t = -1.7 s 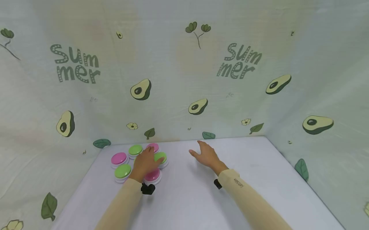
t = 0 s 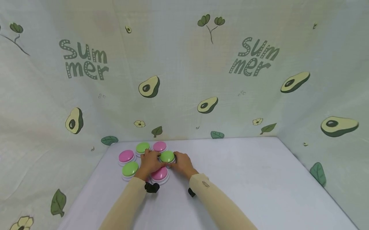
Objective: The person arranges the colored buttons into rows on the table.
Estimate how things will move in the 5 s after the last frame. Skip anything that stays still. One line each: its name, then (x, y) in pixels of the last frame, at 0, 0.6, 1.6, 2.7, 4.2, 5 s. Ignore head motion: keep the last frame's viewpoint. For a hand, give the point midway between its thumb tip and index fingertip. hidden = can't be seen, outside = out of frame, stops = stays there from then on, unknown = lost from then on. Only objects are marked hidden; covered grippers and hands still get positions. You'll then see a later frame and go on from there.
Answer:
green round button: (167, 157) (169, 157) (184, 155) (200, 154) stops
left hand: (164, 161) (165, 160) (181, 158) (197, 157) (196, 157) (195, 161)
right hand: (171, 161) (172, 159) (188, 158) (204, 157) stops

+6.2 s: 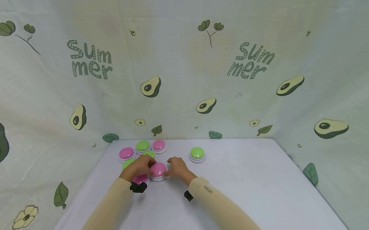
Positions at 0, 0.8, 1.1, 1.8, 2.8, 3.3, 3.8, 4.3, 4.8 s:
light pink round button: (159, 171) (158, 170) (159, 170) (171, 162) (198, 150) (210, 149) (217, 151) stops
left hand: (155, 172) (155, 173) (156, 172) (168, 163) (194, 152) (206, 152) (212, 155) (214, 157) (215, 159)
right hand: (166, 170) (161, 173) (162, 172) (174, 163) (202, 152) (214, 152) (221, 153) (222, 154) (222, 156)

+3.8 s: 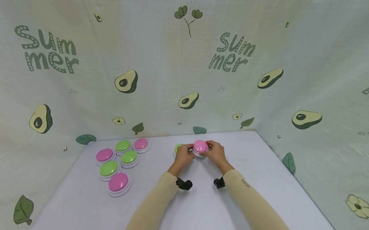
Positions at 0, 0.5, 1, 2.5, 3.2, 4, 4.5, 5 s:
left hand: (195, 151) (197, 154) (199, 156) (199, 159) (184, 156) (131, 165) (115, 179) (109, 186)
right hand: (205, 149) (206, 150) (206, 151) (207, 151) (191, 146) (148, 162) (128, 177) (121, 184)

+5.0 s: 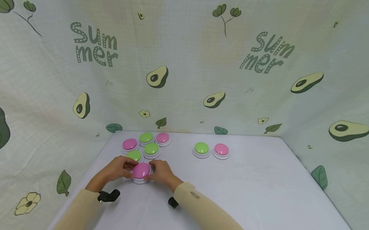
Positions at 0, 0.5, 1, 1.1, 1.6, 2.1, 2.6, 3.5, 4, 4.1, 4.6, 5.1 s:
magenta round button: (141, 172) (142, 172) (144, 172) (146, 171) (164, 160) (186, 152) (203, 149) (232, 147) (242, 148) stops
left hand: (135, 174) (135, 175) (138, 175) (140, 174) (158, 162) (180, 155) (199, 152) (228, 154) (242, 159) (243, 159) (243, 163) unknown
right hand: (145, 173) (144, 174) (147, 174) (149, 173) (168, 163) (189, 155) (208, 152) (237, 149) (247, 150) stops

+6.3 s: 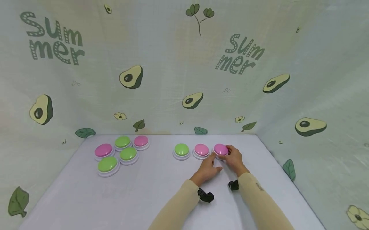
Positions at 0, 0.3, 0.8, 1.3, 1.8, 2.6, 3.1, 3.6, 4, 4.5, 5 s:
green round button: (108, 165) (108, 165) (108, 165) (108, 165) (109, 165) (115, 169) (127, 172) (139, 171) (144, 170) (162, 166) (184, 166)
left hand: (221, 162) (218, 167) (174, 158) (123, 156) (106, 163) (109, 174) (122, 177) (132, 177) (137, 175) (155, 170) (179, 170)
right hand: (226, 153) (227, 154) (225, 151) (195, 149) (170, 154) (150, 166) (143, 171) (143, 174) (147, 173) (164, 169) (187, 169)

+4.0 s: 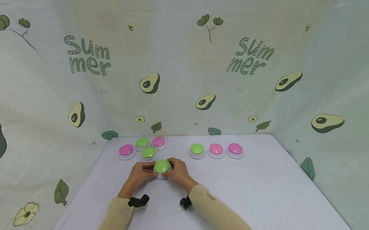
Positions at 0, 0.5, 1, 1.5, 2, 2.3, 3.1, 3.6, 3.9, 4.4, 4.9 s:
green round button: (162, 167) (178, 164) (199, 164) (215, 164) (231, 164) (238, 163) (255, 159) (257, 153) (256, 152) (255, 149) (254, 149)
left hand: (156, 172) (172, 167) (194, 167) (211, 167) (227, 167) (235, 168) (252, 166) (256, 163) (255, 161) stops
right hand: (165, 170) (181, 166) (202, 167) (219, 166) (235, 167) (243, 167) (261, 162) (263, 157) (263, 154) stops

